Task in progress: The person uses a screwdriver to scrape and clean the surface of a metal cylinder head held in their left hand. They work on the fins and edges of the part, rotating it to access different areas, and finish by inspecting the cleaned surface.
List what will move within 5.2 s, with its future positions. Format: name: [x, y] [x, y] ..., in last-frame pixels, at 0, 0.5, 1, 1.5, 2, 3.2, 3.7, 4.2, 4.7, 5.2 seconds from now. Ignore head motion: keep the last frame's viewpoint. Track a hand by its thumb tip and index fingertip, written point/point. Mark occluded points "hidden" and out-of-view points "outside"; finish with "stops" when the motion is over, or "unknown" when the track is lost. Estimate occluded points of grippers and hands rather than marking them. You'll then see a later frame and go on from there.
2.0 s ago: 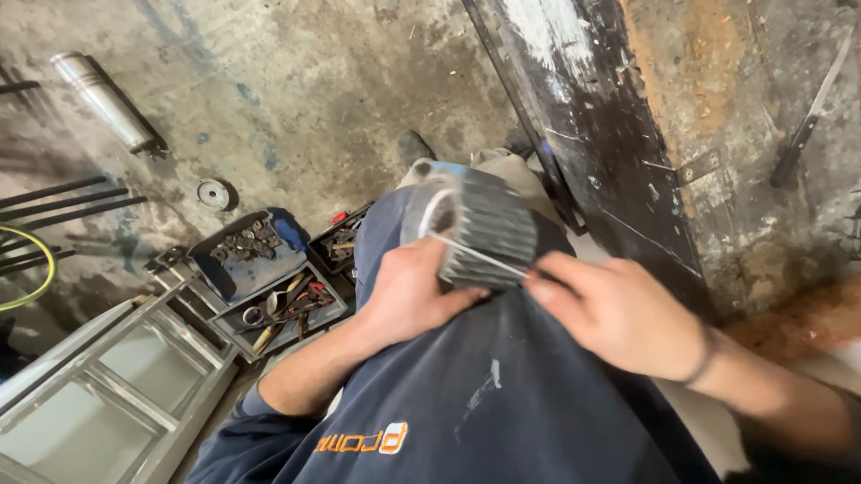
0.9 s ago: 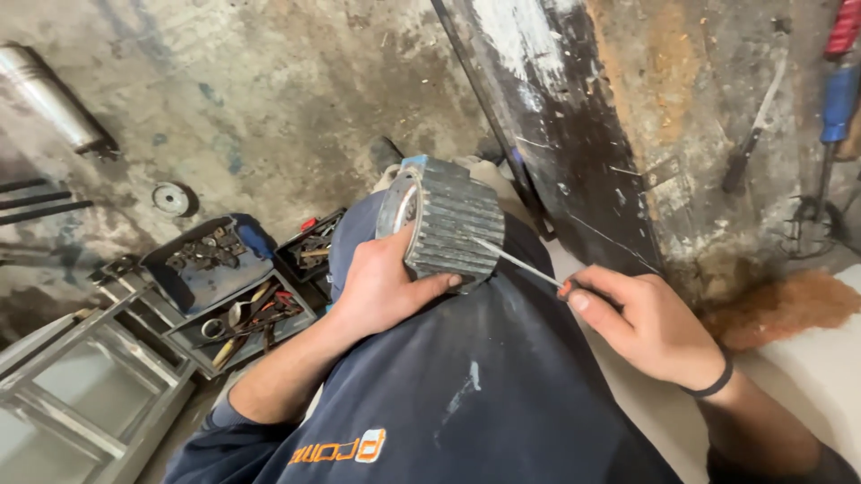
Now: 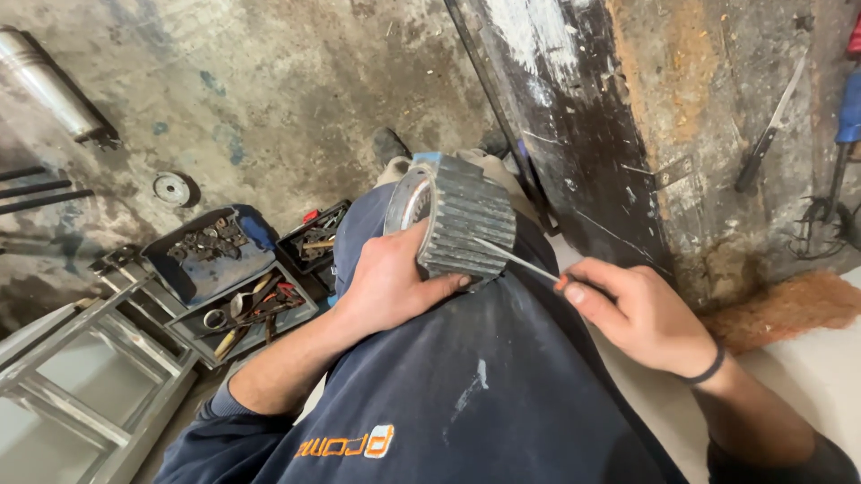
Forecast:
finned grey metal housing: [455, 219] [448, 213] [446, 211] [442, 213] [445, 216] [440, 217] [437, 223] stops
black and orange flathead screwdriver: [550, 277] [547, 286] [546, 287] [547, 291] [544, 275] [612, 285] [576, 265] [556, 265] [599, 265] [546, 264]
left hand: [463, 281]/[456, 228] [460, 271]/[451, 222] [461, 273]/[452, 224] [460, 274]/[450, 222] [462, 277]/[449, 222] [445, 273]/[431, 230] [448, 282]/[442, 235] [449, 285]/[440, 232] [444, 286]/[438, 239] [445, 286]/[431, 241]
right hand: [570, 291]/[565, 287] [566, 307]/[563, 298] [564, 306]/[559, 304] [566, 308]/[561, 307] [558, 287]/[565, 286] [619, 305]/[626, 287] [579, 291]/[595, 259] [566, 287]/[580, 255] [600, 283]/[613, 269] [564, 281]/[570, 252]

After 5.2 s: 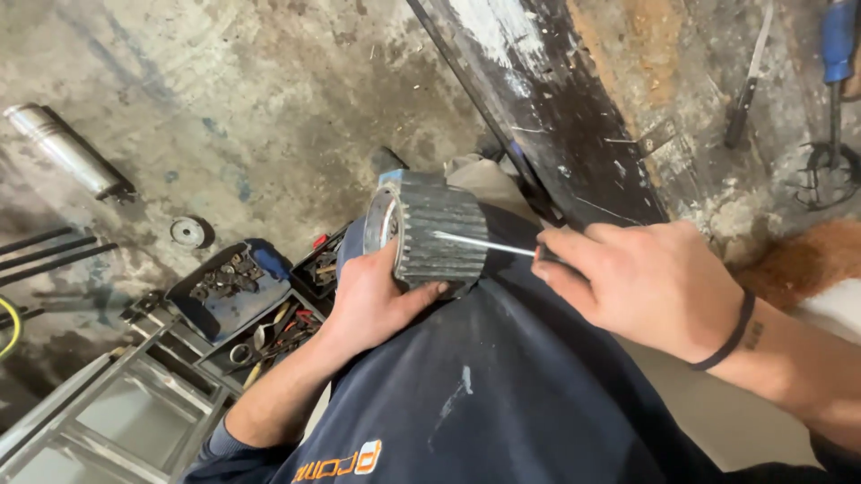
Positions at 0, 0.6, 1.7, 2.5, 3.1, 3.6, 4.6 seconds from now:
black and orange flathead screwdriver: [527, 251] [524, 250] [539, 260] [531, 257] [511, 252] [554, 262] [512, 253]
left hand: [440, 287]/[422, 245] [446, 292]/[437, 243] [442, 288]/[431, 239] [437, 283]/[422, 236] [436, 276]/[420, 237] [429, 276]/[413, 240] [426, 275]/[413, 238]
right hand: [546, 266]/[551, 237] [541, 270]/[547, 231] [557, 283]/[557, 231] [549, 281]/[552, 237] [532, 276]/[531, 227] [578, 275]/[575, 223] [531, 276]/[524, 228]

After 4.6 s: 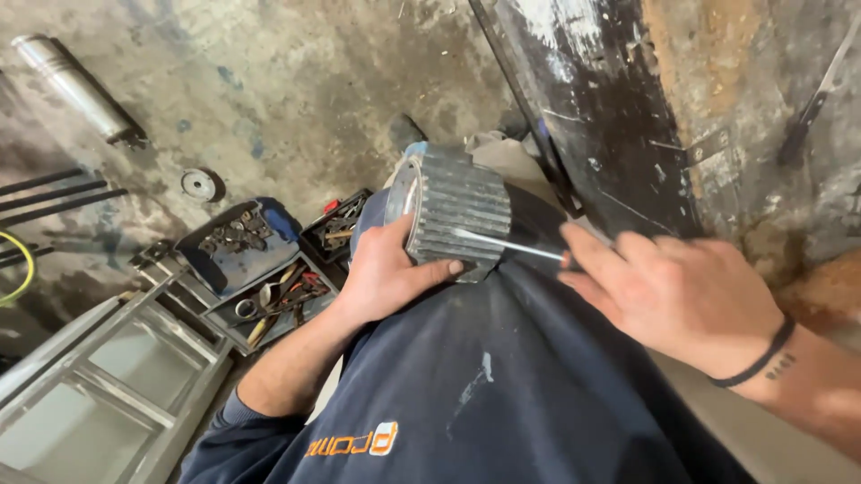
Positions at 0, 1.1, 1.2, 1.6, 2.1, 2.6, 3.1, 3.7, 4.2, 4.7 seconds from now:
finned grey metal housing: [452, 212] [465, 213] [456, 210] [460, 213] [454, 207] [450, 201] [448, 203] [435, 197] [436, 206] [432, 207]
black and orange flathead screwdriver: [553, 255] [559, 282] [588, 287] [590, 278] [610, 277] [575, 261] [551, 250] [528, 239] [542, 239] [537, 241]
left hand: [455, 268]/[442, 227] [454, 281]/[450, 240] [449, 271]/[445, 230] [453, 276]/[448, 236] [458, 258]/[446, 216] [460, 257]/[443, 211] [453, 257]/[437, 222] [436, 235]/[440, 206] [443, 251]/[436, 214] [443, 254]/[433, 216]
right hand: [571, 281]/[568, 230] [575, 296]/[570, 286] [594, 299]/[595, 293] [591, 286]/[590, 282] [624, 295]/[632, 275] [589, 278]/[602, 262] [556, 261]/[564, 249] [537, 251]/[543, 240] [548, 251]/[556, 236] [535, 248]/[548, 233]

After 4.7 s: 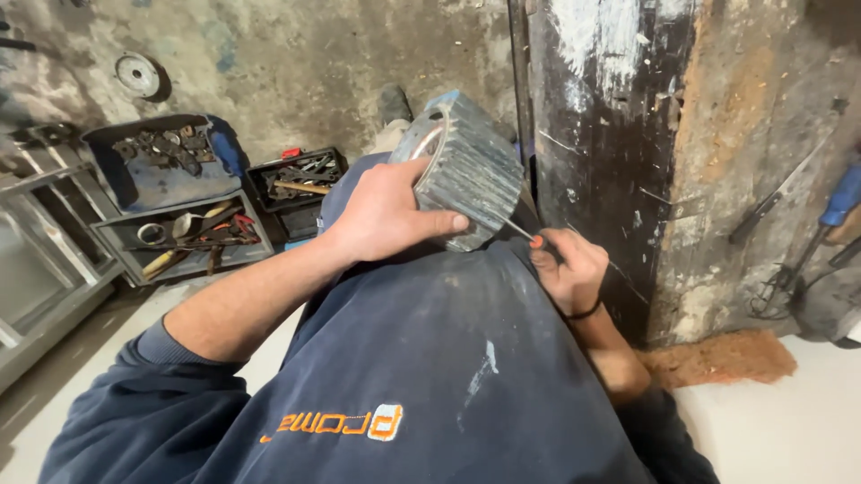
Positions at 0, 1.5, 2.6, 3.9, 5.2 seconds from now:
black and orange flathead screwdriver: [529, 237] [548, 230] [530, 227] [525, 229] [545, 230]
right hand: [527, 243]/[540, 232] [550, 242]/[566, 231] [528, 236]/[543, 226] [515, 237]/[540, 226] [548, 240]/[561, 242]

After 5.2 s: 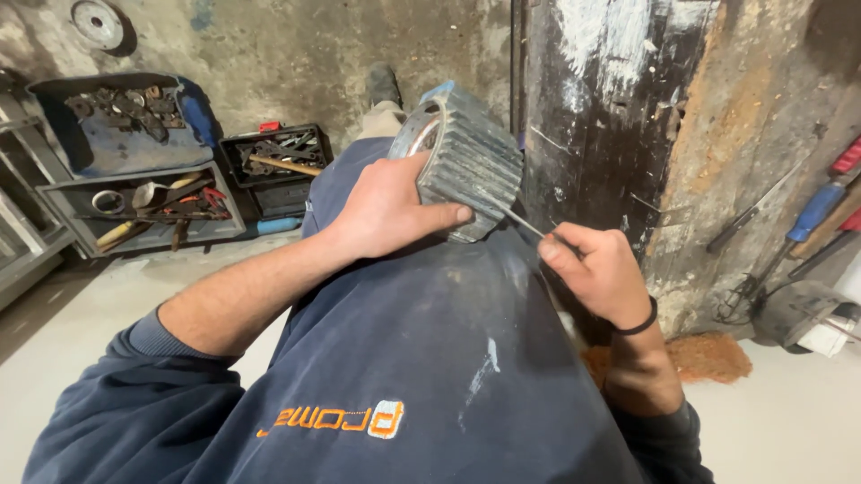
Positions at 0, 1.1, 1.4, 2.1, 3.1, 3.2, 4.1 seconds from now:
black and orange flathead screwdriver: [541, 234] [537, 233] [524, 227] [540, 235] [547, 251] [544, 253] [547, 259]
right hand: [543, 244]/[554, 246] [538, 243]/[548, 241] [518, 236]/[538, 231] [541, 244]/[553, 246] [550, 258]/[558, 256] [548, 262]/[555, 260] [559, 266]/[550, 286]

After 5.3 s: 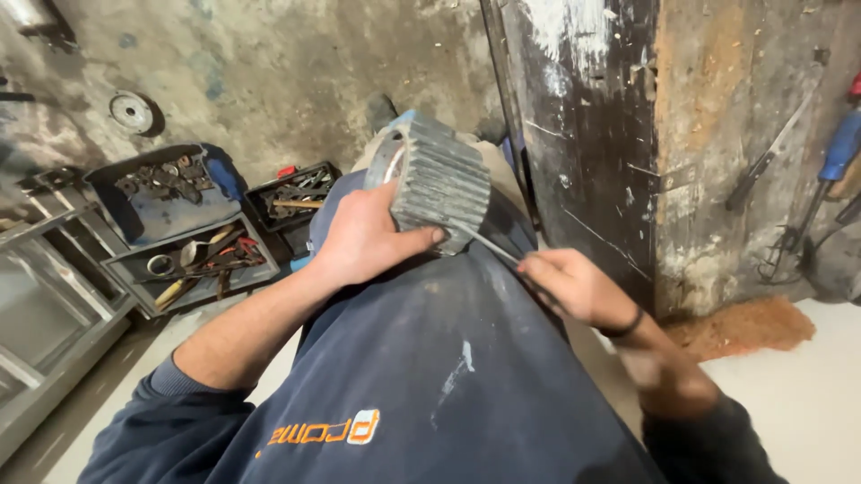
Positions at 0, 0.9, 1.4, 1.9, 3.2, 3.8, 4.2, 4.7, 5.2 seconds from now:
finned grey metal housing: [433, 180] [454, 184] [457, 194] [544, 265] [362, 119] [385, 230] [412, 191] [388, 253] [362, 265]
black and orange flathead screwdriver: [513, 261] [503, 250] [604, 223] [576, 175] [798, 34] stops
left hand: [437, 236]/[427, 202] [451, 246]/[441, 202] [451, 252]/[441, 207] [497, 383]/[549, 274] [387, 231]/[353, 130] [356, 316]/[357, 183] [321, 133]/[378, 85] [301, 184]/[336, 195] [276, 197]/[305, 209]
right hand: [529, 262]/[519, 278] [495, 243]/[492, 264] [575, 217]/[557, 214] [552, 175]/[540, 171] [489, 95]/[400, 94] [360, 163]/[323, 125] [440, 155]/[383, 131] [475, 221]/[411, 208] [429, 221]/[388, 212]

